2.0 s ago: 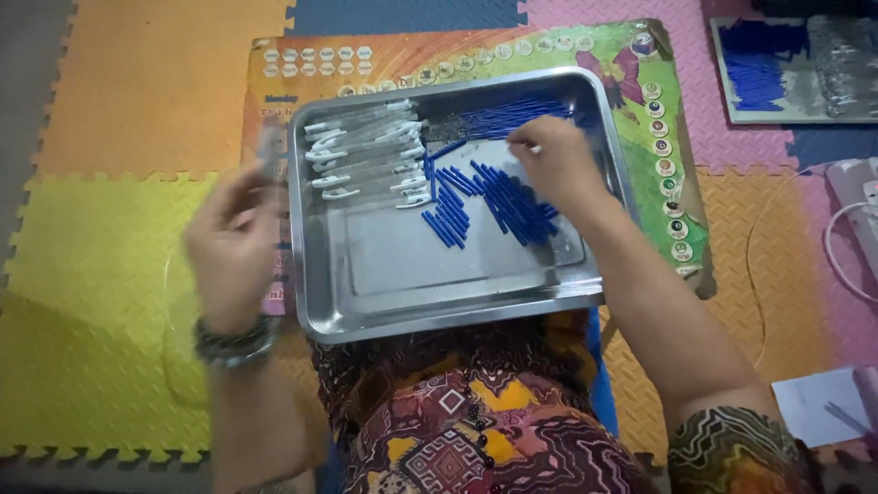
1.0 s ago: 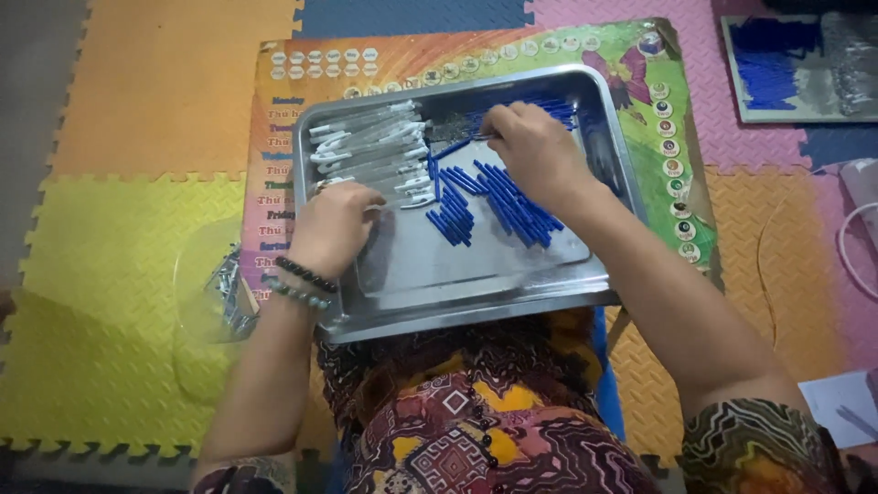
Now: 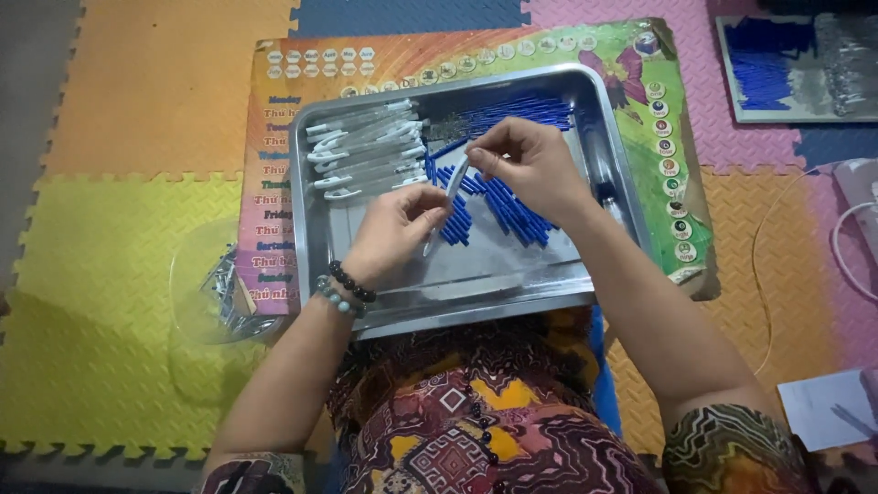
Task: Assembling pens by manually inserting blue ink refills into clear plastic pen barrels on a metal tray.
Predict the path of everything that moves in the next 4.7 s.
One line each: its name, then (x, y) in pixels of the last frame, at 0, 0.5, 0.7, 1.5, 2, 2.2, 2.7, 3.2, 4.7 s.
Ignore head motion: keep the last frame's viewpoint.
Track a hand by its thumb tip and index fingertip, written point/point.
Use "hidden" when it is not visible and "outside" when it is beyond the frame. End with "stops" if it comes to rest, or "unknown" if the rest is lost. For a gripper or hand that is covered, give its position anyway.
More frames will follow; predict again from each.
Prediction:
clear pen barrel with white clip: (446, 200) (425, 197) (421, 199) (428, 196) (438, 196) (432, 195) (418, 178) (424, 185) (430, 192)
thin blue ink refill: hidden (498, 150) (497, 147) (468, 156) hidden hidden hidden hidden hidden
left hand: (440, 214)/(451, 200) (422, 207)/(428, 190) (418, 209)/(422, 191) (419, 214)/(426, 194) (423, 217)/(433, 198) (424, 211)/(433, 189) (420, 198)/(425, 175) (422, 203)/(427, 179) (426, 210)/(433, 190)
right hand: (471, 156)/(474, 150) (533, 157)/(536, 141) (532, 154)/(536, 143) (486, 143)/(483, 139) (485, 135)/(470, 123) (542, 193)/(545, 145) (489, 200)/(478, 179) (502, 207)/(494, 196) (472, 144)/(466, 142)

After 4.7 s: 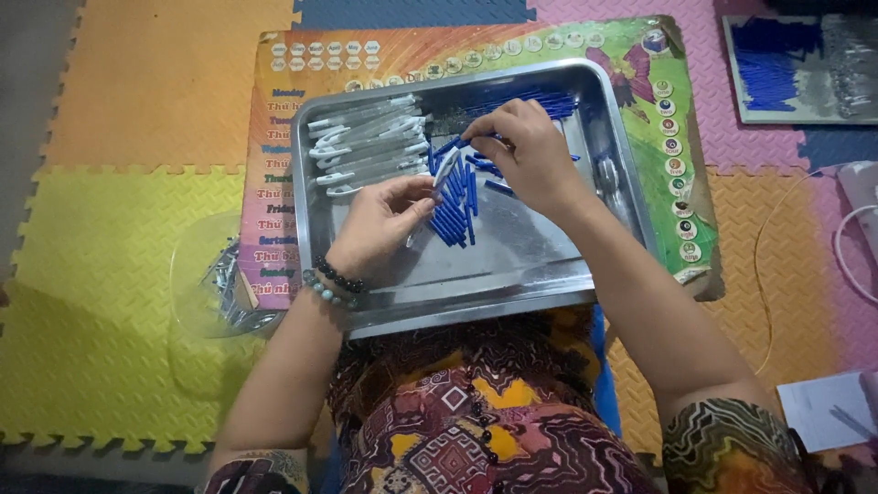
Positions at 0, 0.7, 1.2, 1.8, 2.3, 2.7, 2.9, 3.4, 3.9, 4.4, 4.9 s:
clear pen barrel with white clip: (436, 185) (440, 184) (440, 183) (439, 182) (439, 182) (240, 166) (203, 248) hidden hidden hidden hidden
clear pen barrel with white clip: hidden hidden hidden hidden hidden (390, 186) (390, 186) (390, 186) (393, 195) (445, 166) (436, 177)
left hand: (431, 204)/(439, 183) (430, 203)/(438, 182) (430, 201)/(440, 182) (432, 206)/(440, 189) (430, 204)/(439, 186) (252, 205)/(239, 184) (197, 274)/(197, 264) (220, 197)/(218, 179) (374, 208)/(373, 195) (433, 195)/(437, 171) (432, 199)/(435, 178)
right hand: (480, 138)/(473, 136) (488, 126)/(474, 109) (477, 134)/(477, 127) (474, 147)/(471, 146) (477, 147)/(468, 143) (533, 126)/(533, 124) (536, 127)/(536, 129) (494, 127)/(484, 120) (486, 143)/(492, 139) (484, 136)/(486, 120) (479, 131)/(475, 120)

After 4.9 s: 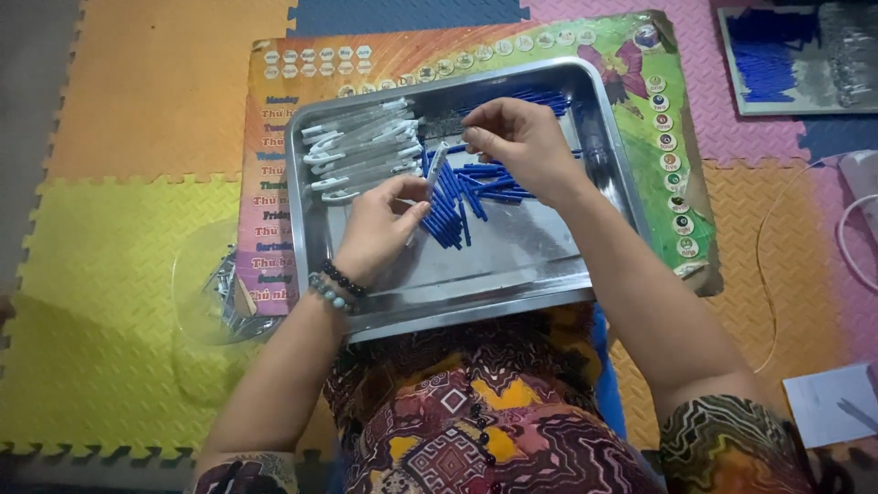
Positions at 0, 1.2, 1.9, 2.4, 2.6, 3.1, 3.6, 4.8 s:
clear pen barrel with white clip: (429, 182) (412, 179) (419, 182) (419, 184) (421, 190) (423, 188) (424, 187) (436, 186)
thin blue ink refill: hidden (514, 124) (479, 133) (480, 140) (475, 147) hidden hidden hidden
left hand: (427, 205)/(429, 184) (420, 191)/(412, 164) (418, 200)/(418, 175) (415, 205)/(417, 178) (413, 208)/(420, 180) (423, 202)/(429, 176) (425, 202)/(426, 176) (431, 205)/(438, 185)
right hand: (470, 137)/(466, 126) (545, 128)/(542, 122) (511, 119)/(512, 121) (516, 124)/(511, 122) (517, 125)/(506, 122) (487, 153)/(483, 141) (486, 142)/(480, 135) (480, 140)/(480, 133)

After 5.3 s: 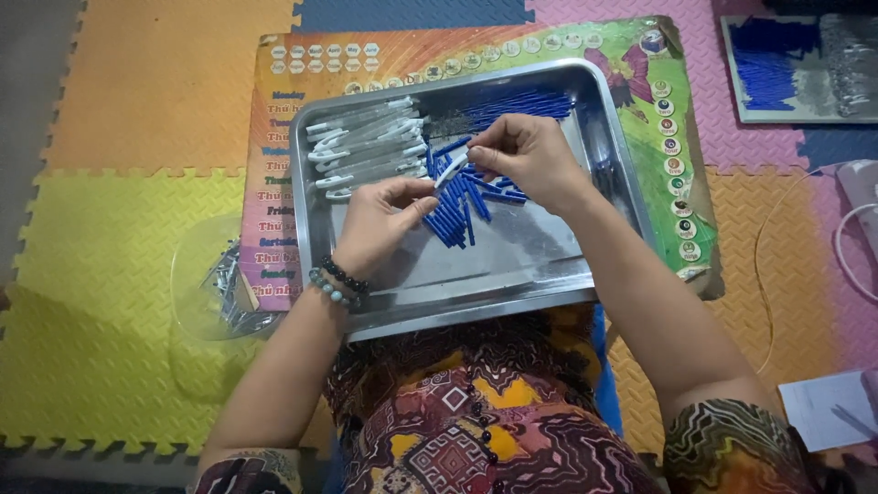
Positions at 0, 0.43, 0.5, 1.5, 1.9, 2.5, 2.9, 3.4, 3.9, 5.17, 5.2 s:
clear pen barrel with white clip: (439, 182) (440, 186) (440, 186) (251, 137) (211, 266) hidden hidden hidden hidden hidden hidden
clear pen barrel with white clip: hidden hidden hidden (386, 193) (386, 193) (386, 193) (396, 194) (434, 187) (432, 191) (410, 198) (409, 198)
left hand: (432, 201)/(435, 186) (434, 204)/(438, 192) (435, 205)/(439, 193) (268, 172)/(256, 157) (213, 287)/(206, 281) (376, 196)/(385, 191) (403, 198)/(408, 190) (433, 191)/(435, 174) (435, 188)/(440, 172) (415, 182)/(424, 167) (415, 182)/(425, 167)
right hand: (473, 152)/(475, 148) (472, 156)/(472, 151) (473, 156)/(473, 151) (478, 159)/(480, 154) (481, 158)/(483, 153) (484, 147)/(480, 140) (468, 147)/(466, 130) (465, 141)/(466, 125) (464, 152)/(459, 144) (504, 132)/(509, 135) (504, 132)/(509, 135)

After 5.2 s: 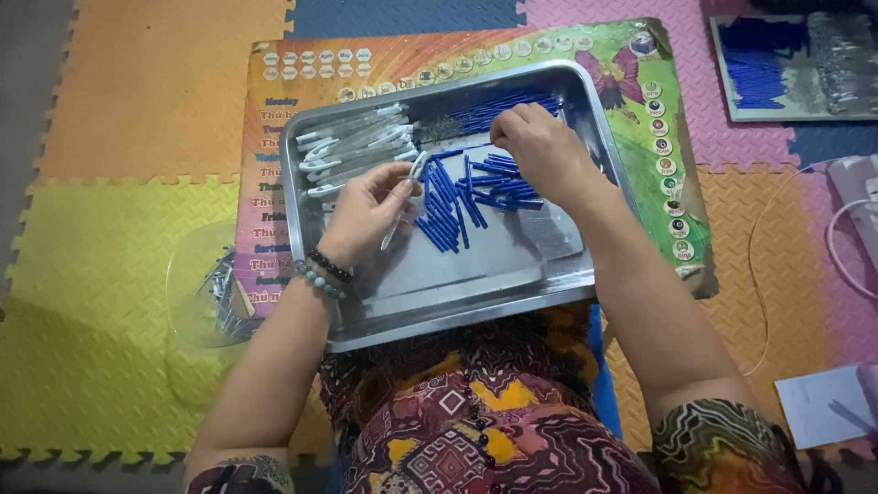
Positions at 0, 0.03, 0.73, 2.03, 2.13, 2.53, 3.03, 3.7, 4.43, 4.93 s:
clear pen barrel with white clip: (403, 200) (403, 200) (421, 207) (416, 206) (417, 208) (415, 208) (417, 207) (421, 202) (415, 188) (418, 188)
thin blue ink refill: (469, 148) (469, 148) (468, 168) hidden hidden hidden hidden hidden hidden hidden
left hand: (409, 185)/(418, 170) (409, 185)/(418, 170) (423, 208)/(432, 193) (414, 196)/(410, 146) (416, 193)/(418, 156) (421, 195)/(428, 169) (424, 197)/(431, 167) (427, 198)/(436, 169) (419, 191)/(429, 175) (420, 189)/(429, 174)
right hand: (496, 134)/(501, 137) (496, 134)/(501, 137) (483, 146)/(487, 145) (480, 171)/(471, 173) (477, 170)/(471, 170) (470, 157)/(465, 151) (467, 167)/(453, 136) (464, 142)/(468, 125) (470, 148)/(468, 146) (457, 167)/(452, 160)

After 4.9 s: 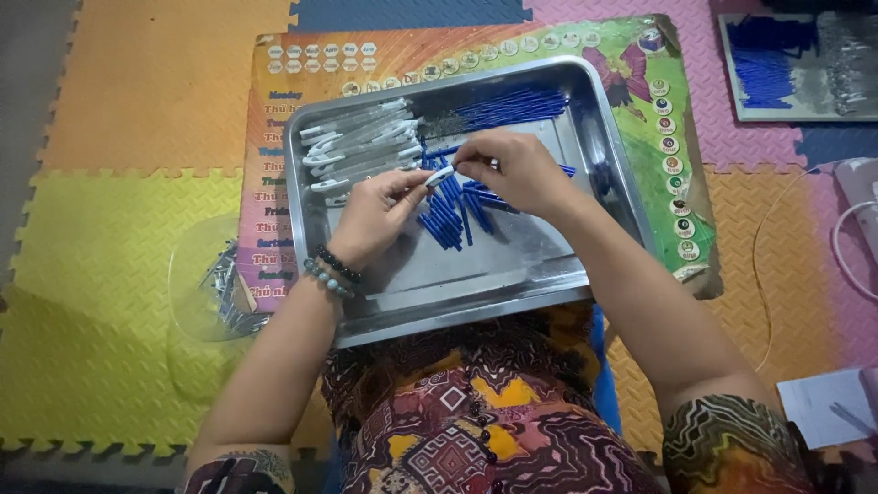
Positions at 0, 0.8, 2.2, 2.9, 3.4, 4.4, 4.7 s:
clear pen barrel with white clip: hidden hidden hidden (346, 186) (360, 168) (428, 181) (421, 180)
left hand: (425, 186)/(434, 172) (418, 192)/(425, 183) (263, 173)/(261, 165) (328, 200)/(337, 196) (356, 171)/(352, 150) (441, 181)/(442, 164) (433, 177)/(436, 155)
right hand: (461, 165)/(457, 158) (475, 154)/(470, 152) (445, 146)/(449, 150) (457, 173)/(457, 167) (473, 162)/(465, 156) (459, 156)/(439, 130) (526, 125)/(527, 115)

